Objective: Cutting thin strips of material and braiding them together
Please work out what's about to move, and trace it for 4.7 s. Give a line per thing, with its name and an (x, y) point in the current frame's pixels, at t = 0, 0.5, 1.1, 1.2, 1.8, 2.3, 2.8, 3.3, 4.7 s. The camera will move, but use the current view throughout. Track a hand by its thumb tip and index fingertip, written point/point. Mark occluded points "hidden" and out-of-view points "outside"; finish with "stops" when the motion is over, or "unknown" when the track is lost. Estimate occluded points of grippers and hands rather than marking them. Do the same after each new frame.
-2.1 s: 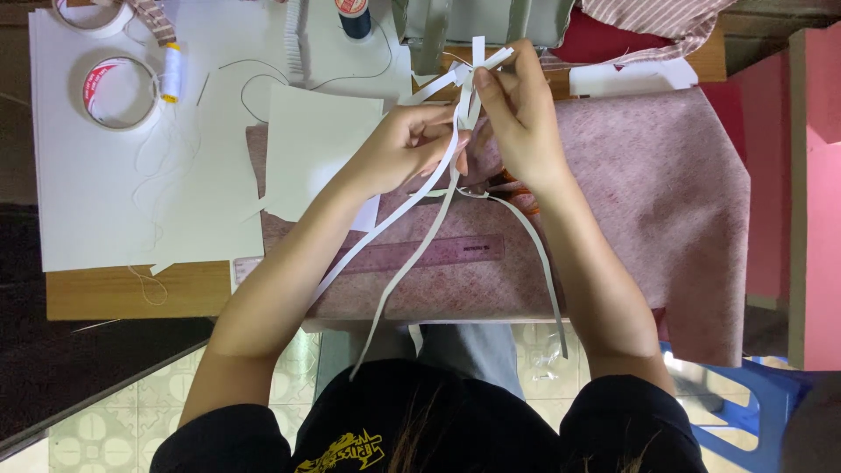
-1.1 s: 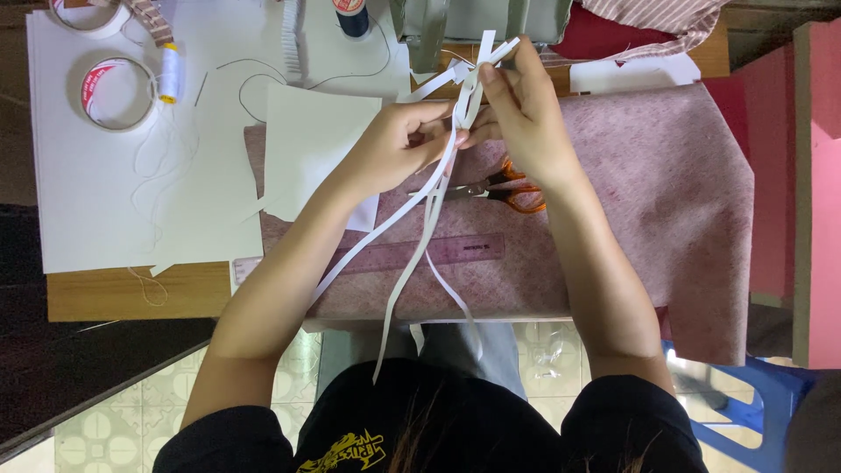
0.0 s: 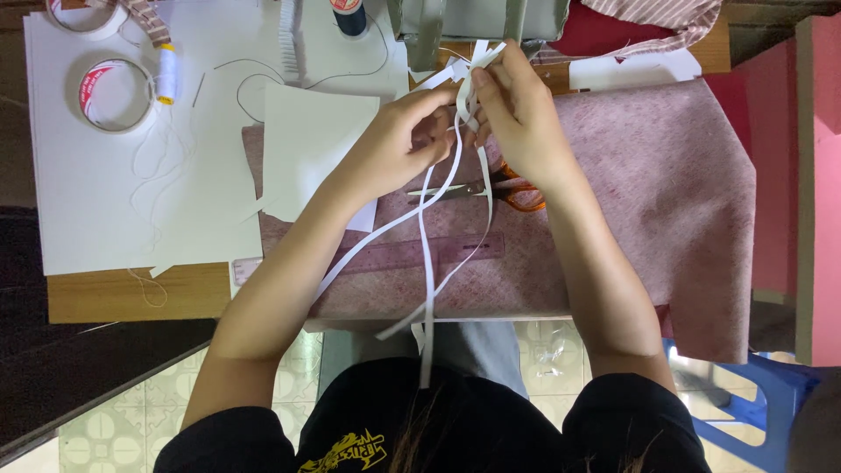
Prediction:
bunch of white paper strips: (465, 113) (469, 113) (467, 118) (468, 118) (469, 105) (469, 109) (452, 112) (448, 118) (456, 102)
left hand: (451, 142)/(468, 108) (435, 132)/(452, 139) (465, 140)/(444, 146) (465, 139)/(431, 149) (454, 114)/(443, 141) (450, 133)/(467, 137) (454, 130)/(453, 153) (456, 153)/(467, 138) (429, 90)/(445, 64)
right hand: (476, 74)/(476, 80) (477, 74)/(493, 91) (470, 85)/(490, 102) (470, 83)/(488, 103) (486, 68)/(490, 78) (485, 68)/(490, 80) (467, 78)/(466, 89) (469, 92)/(477, 104) (476, 80)/(470, 84)

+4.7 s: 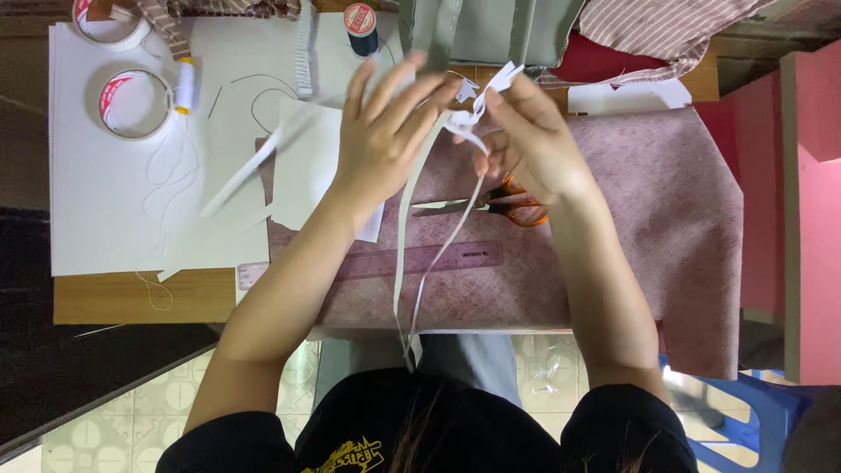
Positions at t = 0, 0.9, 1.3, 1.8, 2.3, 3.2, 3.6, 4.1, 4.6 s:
bunch of white paper strips: (464, 120) (494, 123) (482, 128) (469, 123) (471, 109) (477, 111) (480, 112) (472, 110) (480, 104)
left hand: (437, 108)/(454, 84) (440, 128)/(481, 139) (466, 166)/(469, 149) (455, 137)/(447, 130) (466, 127)/(463, 120) (467, 148)/(475, 130) (466, 131)/(482, 158) (455, 132)/(468, 161) (463, 130)/(481, 163)
right hand: (483, 100)/(477, 103) (521, 86)/(516, 99) (510, 92)/(506, 104) (497, 102)/(480, 100) (492, 92)/(477, 95) (512, 98)/(503, 88) (517, 93)/(508, 83) (516, 96)/(506, 90) (518, 72)/(517, 84)

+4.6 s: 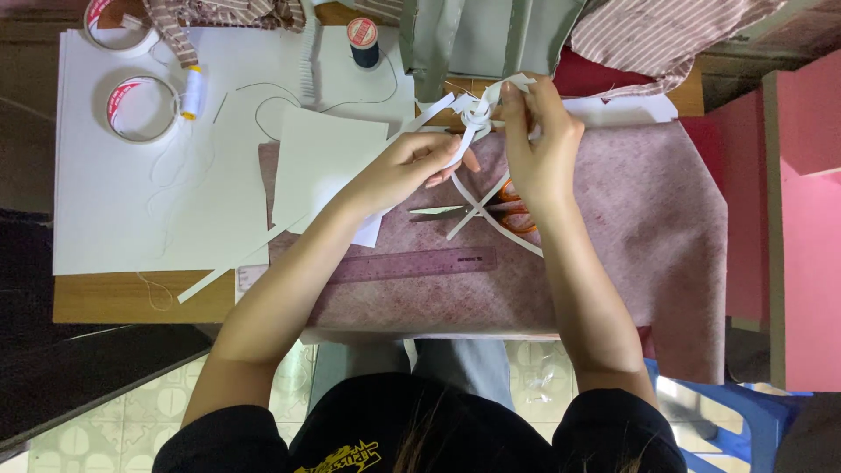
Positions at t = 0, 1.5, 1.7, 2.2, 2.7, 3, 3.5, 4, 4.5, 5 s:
bunch of white paper strips: (476, 118) (460, 113) (466, 114) (469, 122) (473, 126) (469, 137) (470, 124) (479, 118) (482, 112) (493, 115)
left hand: (459, 143)/(476, 174) (454, 133)/(465, 129) (458, 142)/(467, 138) (450, 142)/(458, 126) (456, 155)/(467, 136) (468, 172)/(476, 160) (471, 165)/(481, 160) (459, 158)/(453, 150) (455, 143)/(433, 149) (461, 161)/(445, 157)
right hand: (512, 89)/(511, 100) (486, 103)/(474, 104) (487, 102)/(477, 96) (494, 105)/(485, 98) (499, 106)/(491, 100) (493, 112)/(483, 112) (498, 100)/(490, 97) (509, 90)/(528, 121) (534, 79)/(529, 88) (530, 79)/(528, 98)

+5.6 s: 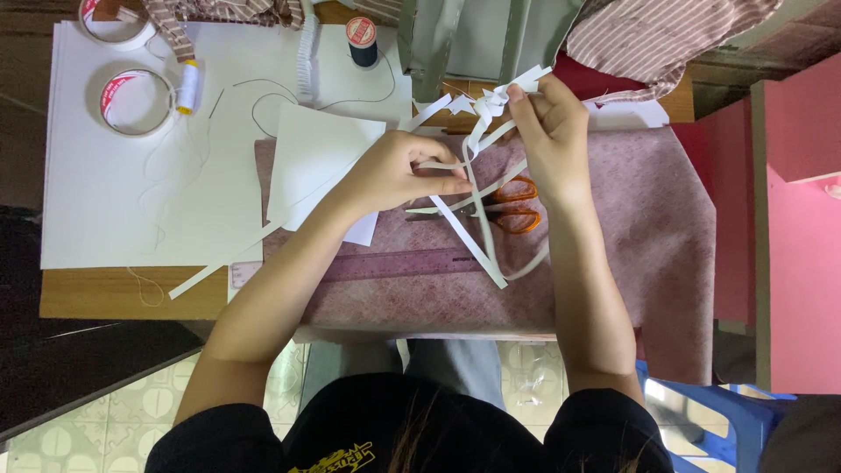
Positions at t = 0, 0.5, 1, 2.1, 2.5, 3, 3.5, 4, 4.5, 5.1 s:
bunch of white paper strips: (482, 124) (496, 126) (494, 128) (454, 113) (450, 113) (454, 131) (457, 132) (461, 124) (460, 124) (474, 138)
left hand: (469, 190)/(462, 184) (442, 167)/(453, 178) (466, 183)/(456, 180) (435, 118)/(446, 109) (427, 110)/(441, 104) (440, 131)/(448, 128) (440, 124)/(448, 131) (425, 118)/(464, 111) (431, 119)/(435, 139) (455, 173)/(446, 143)
right hand: (513, 88)/(522, 113) (531, 81)/(525, 92) (530, 84)/(524, 92) (488, 101)/(485, 117) (499, 95)/(499, 110) (487, 107)/(479, 111) (498, 100)/(503, 116) (505, 95)/(511, 113) (520, 85)/(526, 107) (526, 91)/(530, 110)

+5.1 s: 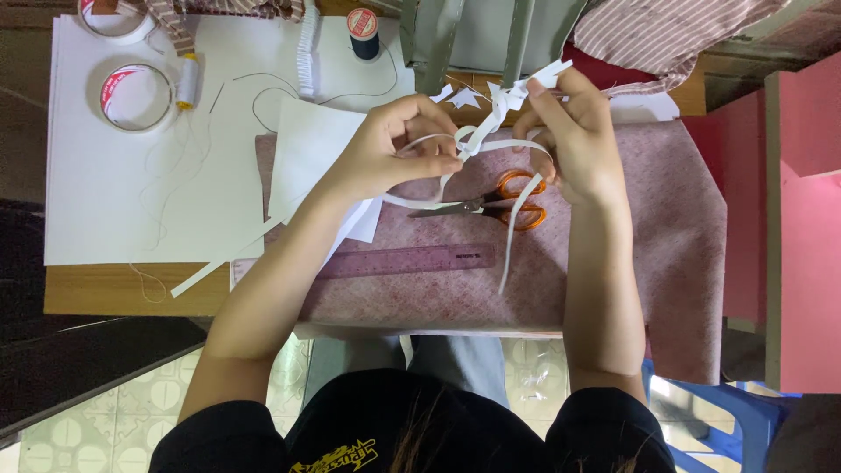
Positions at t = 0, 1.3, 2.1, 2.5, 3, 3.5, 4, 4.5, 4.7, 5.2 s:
bunch of white paper strips: (478, 131) (469, 121) (487, 125) (500, 112) (492, 117) (490, 114) (484, 117) (484, 119) (481, 125) (478, 144)
left hand: (459, 168)/(450, 137) (452, 130)/(462, 139) (459, 142)/(494, 156) (465, 146)/(484, 162) (469, 157)/(481, 164) (470, 158)/(461, 157) (465, 146)/(436, 166) (468, 158)/(457, 131) (467, 162)/(453, 148) (471, 180)/(449, 185)
right hand: (532, 82)/(536, 102) (489, 96)/(488, 106) (516, 81)/(509, 81) (562, 58)/(559, 73) (550, 57)/(546, 70) (547, 58)/(547, 69) (535, 62)/(534, 76) (532, 61)/(530, 75) (521, 72)/(522, 85) (496, 105)/(502, 120)

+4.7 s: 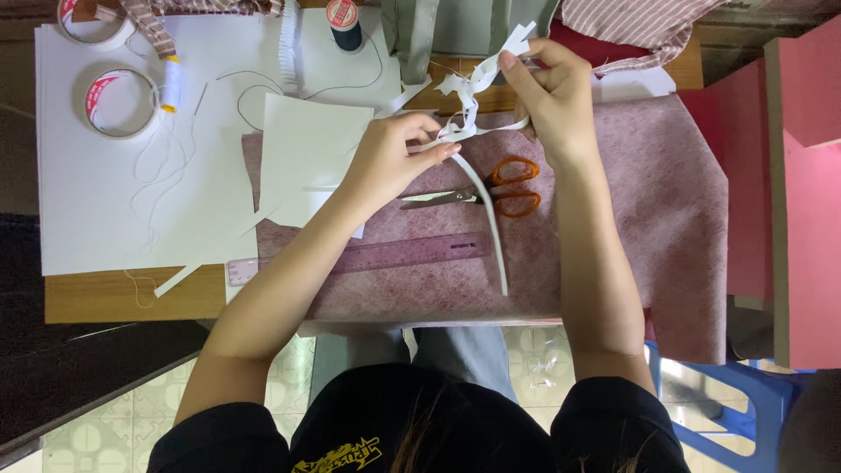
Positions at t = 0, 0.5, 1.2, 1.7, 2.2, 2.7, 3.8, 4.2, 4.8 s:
bunch of white paper strips: (468, 112) (466, 131) (459, 136) (457, 135) (450, 134) (451, 102) (431, 91) (441, 83) (439, 101)
left hand: (456, 151)/(442, 137) (461, 169)/(439, 175) (456, 176)/(433, 182) (457, 172)/(433, 186) (456, 172)/(425, 185) (447, 137)/(426, 154) (420, 100)/(436, 105) (419, 96)/(428, 112) (427, 118)/(446, 118)
right hand: (505, 54)/(507, 67) (482, 90)/(489, 105) (472, 104)/(480, 117) (471, 102)/(482, 116) (465, 92)/(480, 111) (493, 63)/(501, 77) (459, 82)/(457, 90) (499, 62)/(501, 61) (474, 97)/(475, 98)

